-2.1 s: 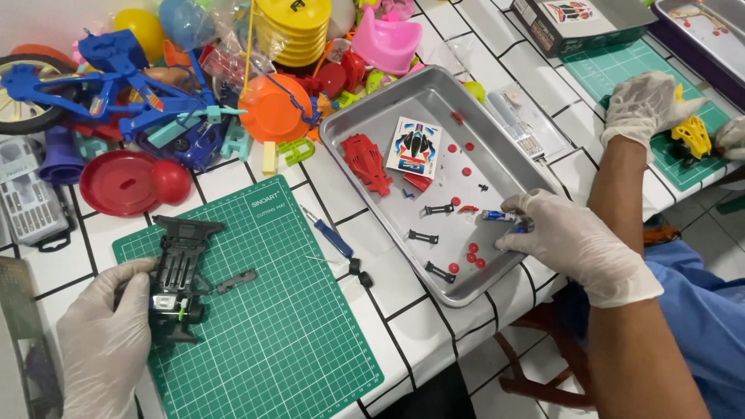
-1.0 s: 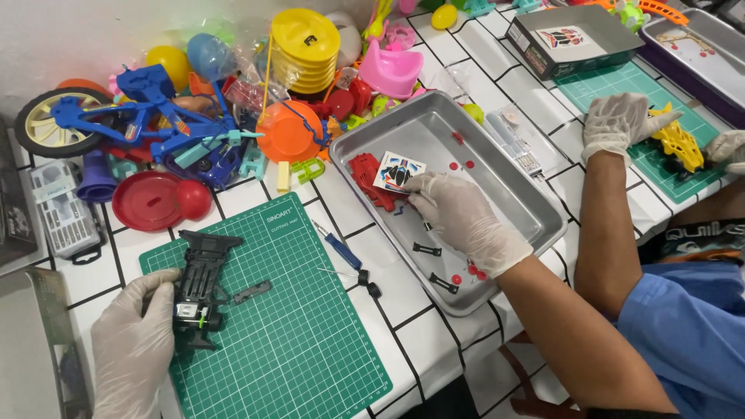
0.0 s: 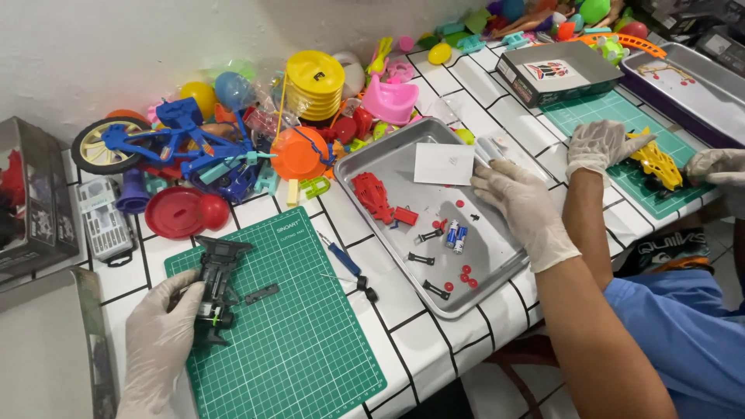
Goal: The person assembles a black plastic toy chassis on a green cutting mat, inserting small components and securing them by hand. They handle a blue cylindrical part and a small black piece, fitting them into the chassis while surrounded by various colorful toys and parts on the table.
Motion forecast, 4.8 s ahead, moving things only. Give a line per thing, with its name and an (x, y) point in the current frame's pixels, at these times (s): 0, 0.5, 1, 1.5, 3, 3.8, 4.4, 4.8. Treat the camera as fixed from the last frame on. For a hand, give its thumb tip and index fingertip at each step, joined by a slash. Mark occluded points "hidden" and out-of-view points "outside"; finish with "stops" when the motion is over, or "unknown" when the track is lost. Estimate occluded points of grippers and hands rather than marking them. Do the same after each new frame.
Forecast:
black toy car chassis: (215, 289) (199, 286) (286, 317) (245, 309) (185, 264) (216, 272) (216, 283) (213, 286)
left hand: (199, 287)/(198, 273) (181, 291)/(182, 277) (271, 333)/(277, 315) (226, 319)/(233, 301) (176, 273)/(170, 253) (208, 278)/(198, 247) (216, 283)/(212, 256) (220, 282)/(212, 248)
right hand: (490, 177)/(489, 164) (434, 294)/(428, 289) (322, 300)/(313, 261) (412, 209)/(418, 217) (272, 214)/(262, 203) (234, 256)/(226, 239) (218, 254)/(204, 239) (206, 257)/(187, 252)

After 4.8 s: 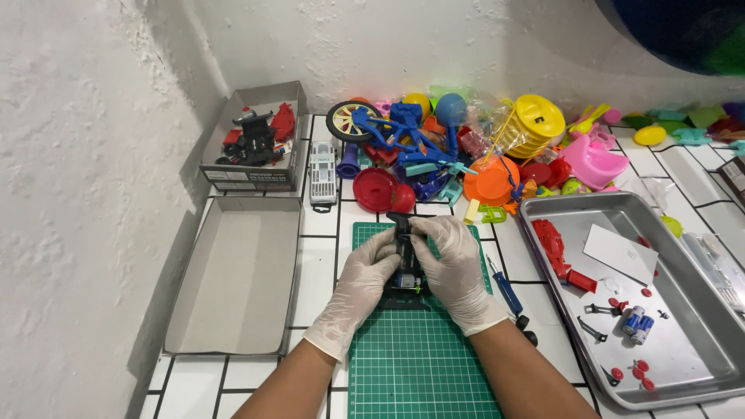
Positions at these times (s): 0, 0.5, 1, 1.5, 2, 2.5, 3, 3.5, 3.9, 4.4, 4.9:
left hand: (406, 259)/(408, 228) (406, 258)/(406, 229) (400, 247)/(403, 230) (388, 239)/(392, 238) (392, 246)/(397, 242) (389, 245)/(395, 247) (391, 246)/(396, 245) (389, 246)/(398, 242) (392, 247)/(401, 241) (387, 247)/(395, 244) (386, 247)/(394, 244)
right hand: (414, 232)/(411, 221) (411, 233)/(408, 229) (407, 238)/(399, 238) (421, 236)/(418, 218) (393, 252)/(398, 240) (391, 251)/(395, 239) (405, 242)/(401, 230) (393, 244)/(398, 234) (393, 244)/(399, 233) (407, 239)/(403, 238) (391, 246)/(393, 246)

